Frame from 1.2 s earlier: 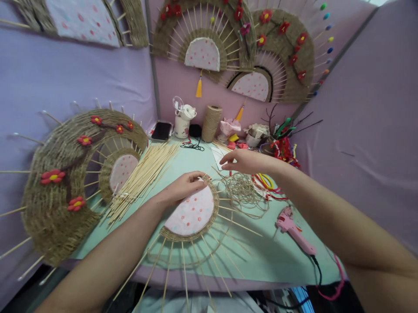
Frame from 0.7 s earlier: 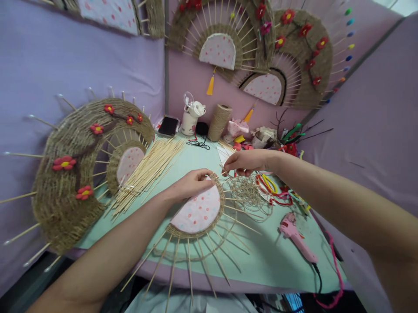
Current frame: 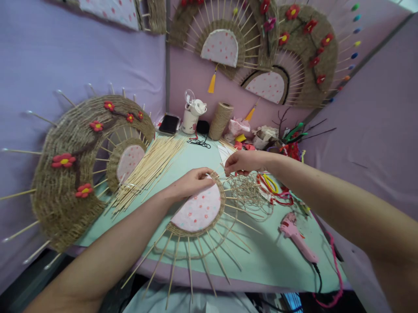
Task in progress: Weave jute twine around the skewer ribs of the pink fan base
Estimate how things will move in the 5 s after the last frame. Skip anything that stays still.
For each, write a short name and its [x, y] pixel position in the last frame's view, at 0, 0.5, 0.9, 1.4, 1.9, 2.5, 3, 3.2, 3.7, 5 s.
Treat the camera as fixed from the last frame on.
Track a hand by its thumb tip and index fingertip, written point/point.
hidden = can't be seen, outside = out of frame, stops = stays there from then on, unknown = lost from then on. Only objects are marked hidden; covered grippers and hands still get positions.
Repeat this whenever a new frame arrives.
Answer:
pink dotted fan base with skewer ribs: [199, 210] [199, 209] [199, 209] [199, 206] [198, 193] [195, 186] [179, 180] [177, 177] [177, 176] [181, 182]
loose jute twine: [244, 191] [244, 191] [245, 192] [249, 190] [253, 189] [254, 183] [251, 181] [252, 181] [251, 186] [251, 186]
pink hot glue gun: [295, 235] [295, 235] [295, 235] [295, 235] [295, 235] [295, 235] [295, 235] [295, 235] [295, 235] [287, 173]
left hand: [216, 182]/[220, 179] [216, 183]/[219, 178] [215, 182]/[219, 177] [215, 179]/[217, 174] [208, 168]/[209, 164] [203, 163]/[203, 160] [188, 159]/[188, 156] [190, 157]/[191, 154] [193, 161]/[200, 154] [201, 168]/[209, 161]
right hand: [226, 175]/[228, 175] [224, 173]/[226, 174] [225, 174]/[226, 173] [246, 151]/[240, 150] [246, 163]/[240, 163] [227, 180]/[225, 174] [228, 183]/[223, 179] [232, 183]/[225, 179] [313, 216]/[302, 209] [294, 178]/[271, 179]

